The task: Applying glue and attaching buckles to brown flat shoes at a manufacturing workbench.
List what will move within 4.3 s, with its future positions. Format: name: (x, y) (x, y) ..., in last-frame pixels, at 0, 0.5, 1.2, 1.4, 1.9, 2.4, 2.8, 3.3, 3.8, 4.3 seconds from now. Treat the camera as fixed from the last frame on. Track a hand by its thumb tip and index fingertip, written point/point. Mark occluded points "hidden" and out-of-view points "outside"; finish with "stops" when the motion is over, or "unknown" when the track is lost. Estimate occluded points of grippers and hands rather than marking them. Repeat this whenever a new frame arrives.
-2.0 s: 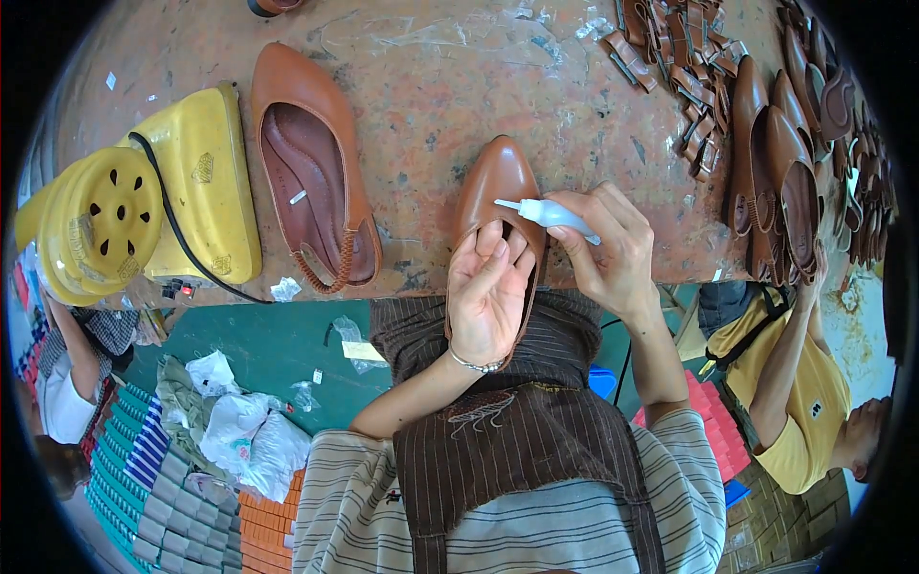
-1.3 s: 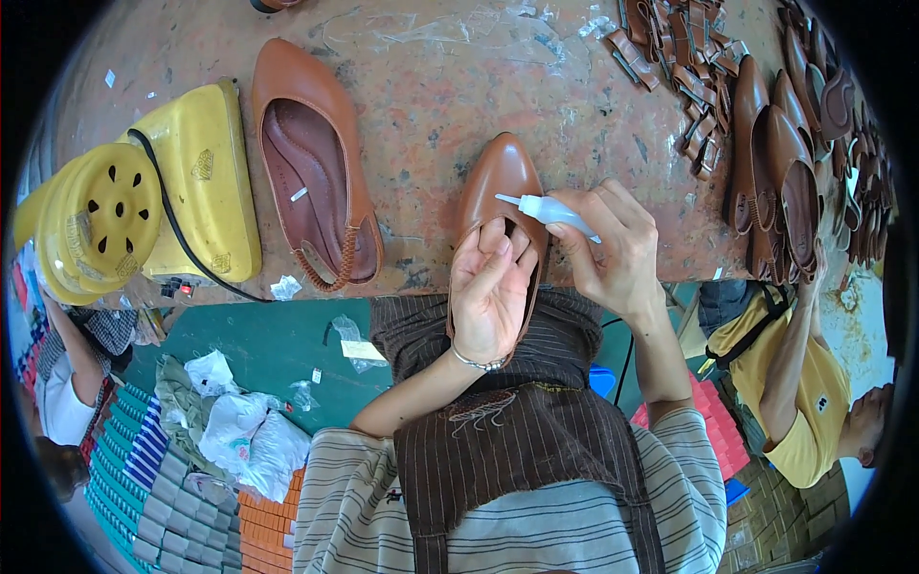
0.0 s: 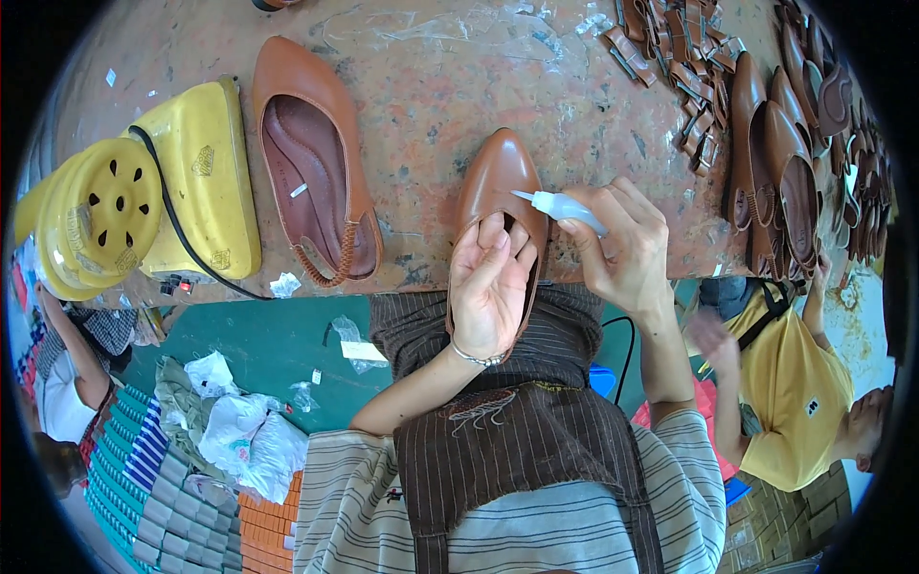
small white glue bottle: (566, 208) (590, 94) (575, 87) stops
brown pointed flat shoe: (500, 211) (490, 217) (487, 210) (488, 223) (496, 223) (494, 227) (496, 229) (496, 230) (581, 264) (112, 56)
brown bow buckle: (695, 131) (695, 131) (673, 150) (635, 170) (606, 183) (503, 204) (503, 205) (504, 210) (638, 334) hidden
left hand: (505, 238)/(496, 228) (495, 243)/(485, 237) (475, 222)/(487, 216) (474, 237)/(485, 237) (468, 229)/(489, 229) (470, 228)/(497, 192) (472, 229)/(498, 191) (498, 206)/(511, 188) (609, 340)/(640, 280) (282, 140)/(222, 103)
right hand: (570, 221)/(571, 203) (573, 109)/(583, 91) (691, 170)/(689, 166) (654, 190)/(662, 181) (621, 196)/(625, 172) (532, 225)/(534, 183) (531, 225)/(531, 186) (541, 229)/(547, 191) (613, 136)/(633, 100) (564, 95)/(584, 65)

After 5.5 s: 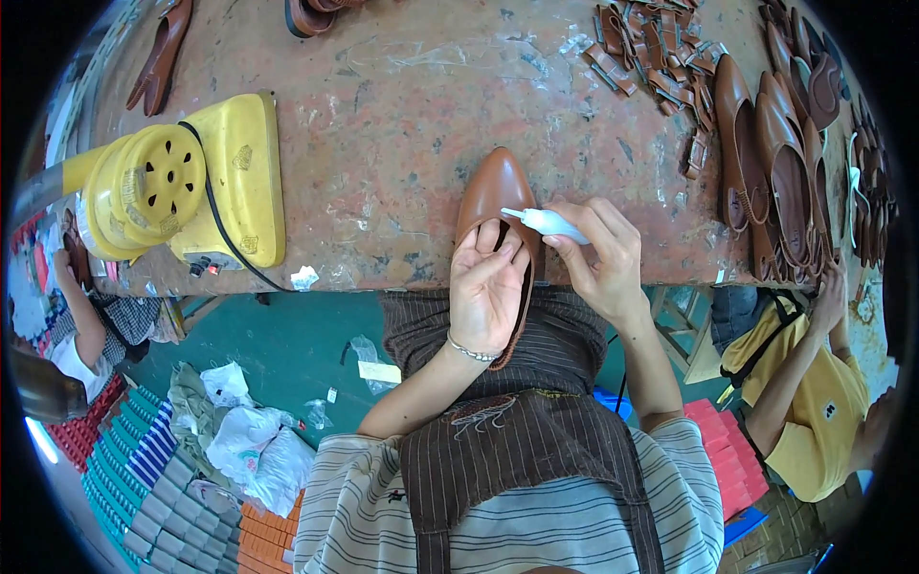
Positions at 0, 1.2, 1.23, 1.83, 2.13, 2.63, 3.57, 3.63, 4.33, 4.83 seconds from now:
small white glue bottle: (551, 224) (541, 215) (540, 215) (539, 216) (555, 216) (559, 119) (568, 122) stops
brown pointed flat shoe: (497, 230) (500, 227) (500, 227) (499, 227) (499, 227) (492, 238) (496, 232) (497, 232) (497, 237) outside
brown bow buckle: (695, 155) (695, 155) (695, 155) (695, 155) (695, 155) (695, 155) (500, 193) (495, 195) (493, 204) hidden
left hand: (511, 243)/(499, 205) (509, 246)/(499, 201) (509, 245)/(500, 201) (509, 242)/(500, 204) (506, 242)/(498, 207) (500, 251)/(483, 237) (480, 225)/(495, 199) (481, 225)/(497, 199) (493, 212)/(504, 201) unknown
right hand: (549, 235)/(553, 209) (546, 227)/(554, 216) (546, 227)/(553, 215) (545, 229)/(552, 211) (556, 228)/(562, 212) (558, 135)/(564, 107) (527, 217)/(519, 176) (521, 217)/(512, 177) (529, 228)/(524, 188) (565, 153)/(600, 105)

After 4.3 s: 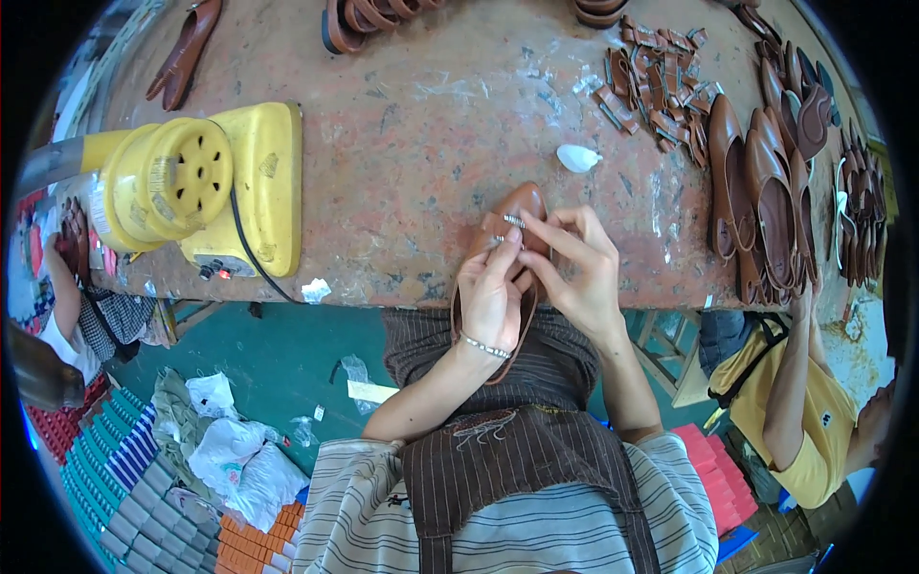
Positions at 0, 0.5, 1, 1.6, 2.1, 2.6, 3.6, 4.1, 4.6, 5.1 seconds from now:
small white glue bottle: (577, 158) (577, 158) (578, 162) (619, 218) (635, 254) (586, 268) (548, 245) (547, 245) (551, 246) (581, 162)
brown pointed flat shoe: (503, 263) outside (213, 46) stops
brown pointed flat shoe: outside outside outside (517, 135) (576, 224) (505, 284) (503, 262) stops
brown pointed flat shoe: outside outside outside (413, 91) (395, 135) stops
brown pointed flat shoe: outside outside outside (359, 89) (345, 141) stops
brown pointed flat shoe: (339, 26) (339, 26) outside (300, 119) (300, 167) stops
brown bow buckle: (507, 231) outside hidden hidden hidden hidden hidden hidden hidden hidden
left hand: (507, 238)/(516, 228) outside outside (402, 162)/(379, 91) (465, 208)/(449, 124) (516, 329)/(498, 278) (516, 282)/(507, 243) (517, 278)/(511, 251) (514, 278)/(509, 249) (508, 285)/(499, 250)
right hand: (538, 254)/(537, 217) (572, 187)/(607, 143) (565, 170)/(576, 152) (604, 221)/(612, 203) (617, 253)/(628, 239) (580, 274)/(587, 253) (558, 258)/(558, 234) (556, 257)/(558, 237) (559, 257)/(562, 239) (575, 176)/(585, 148)

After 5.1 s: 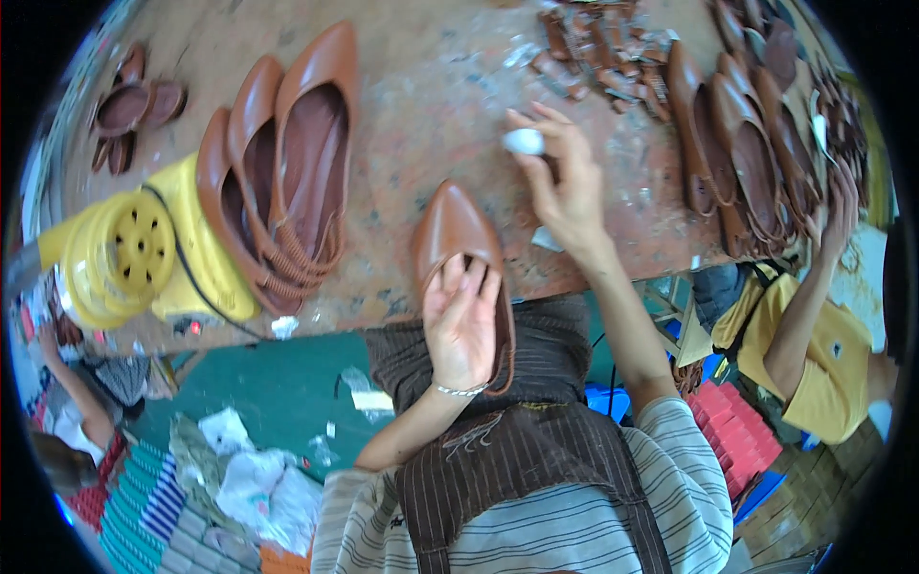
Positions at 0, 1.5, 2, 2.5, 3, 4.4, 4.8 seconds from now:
small white glue bottle: (524, 142) (521, 130) (521, 130) (521, 130) (582, 167) (500, 238) (493, 237)
brown pointed flat shoe: (462, 267) (463, 270) (480, 308) (129, 90) (160, 117) stops
brown pointed flat shoe: (314, 151) (314, 151) (314, 151) (314, 151) (268, 109) (464, 259) (464, 259)
brown bow buckle: hidden (464, 232) (509, 304) (285, 219) (129, 163) stops
left hand: (469, 288)/(454, 252) (450, 253)/(463, 232) (483, 302)/(479, 300) (111, 86)/(91, 78) (225, 171)/(175, 111) (477, 276)/(460, 237) (480, 276)/(460, 236)
right hand: (523, 157)/(528, 125) (489, 224)/(490, 221) (572, 215)/(573, 219) (516, 159)/(533, 120) (562, 171)/(566, 158) (516, 245)/(514, 225) (515, 243)/(512, 228)

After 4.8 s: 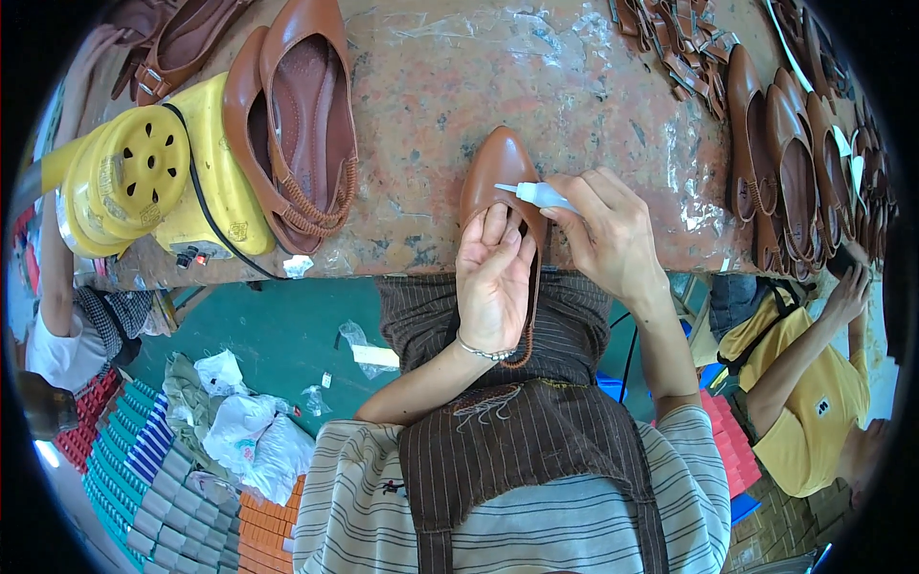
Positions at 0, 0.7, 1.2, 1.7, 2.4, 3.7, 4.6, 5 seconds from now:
small white glue bottle: (543, 195) (554, 196) (570, 91) (572, 93) (572, 93) (572, 93) (610, 205) (573, 224)
brown pointed flat shoe: (501, 217) (501, 216) (495, 224) (499, 219) (506, 219) hidden (132, 38) (132, 38)
brown pointed flat shoe: (309, 112) (309, 112) (309, 112) (309, 112) (309, 112) (309, 112) (498, 252) (503, 235)
brown bow buckle: hidden hidden hidden (680, 83) (504, 184) hidden hidden hidden
left hand: (518, 236)/(501, 192) (509, 233)/(496, 193) (507, 237)/(490, 191) (503, 231)/(494, 194) (498, 215)/(503, 188) unknown
right hand: (559, 208)/(559, 191) (567, 210)/(567, 191) (564, 108)/(573, 85) (686, 103)/(693, 86) (529, 180)/(528, 176) (574, 131)/(605, 95) (590, 211)/(599, 192) (564, 237)/(573, 206)

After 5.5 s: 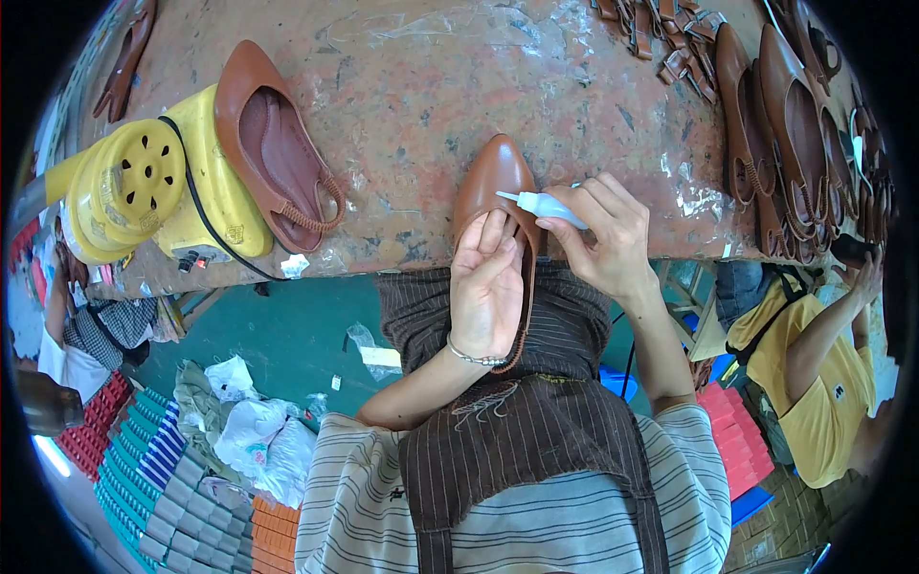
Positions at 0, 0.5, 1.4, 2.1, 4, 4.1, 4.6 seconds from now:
small white glue bottle: (549, 207) (546, 205) (566, 104) (554, 93) (554, 93) (554, 93) (601, 134)
brown pointed flat shoe: (276, 146) (276, 146) (276, 146) (276, 146) (276, 146) (276, 146) (459, 216)
left hand: (511, 242)/(499, 200) (512, 242)/(498, 197) (505, 252)/(493, 209) (492, 230)/(488, 204) unknown
right hand: (546, 221)/(556, 197) (544, 217)/(558, 201) (560, 115)/(565, 85) (674, 99)/(687, 98) (548, 130)/(565, 83) (552, 129)/(571, 86) (582, 138)/(592, 128)

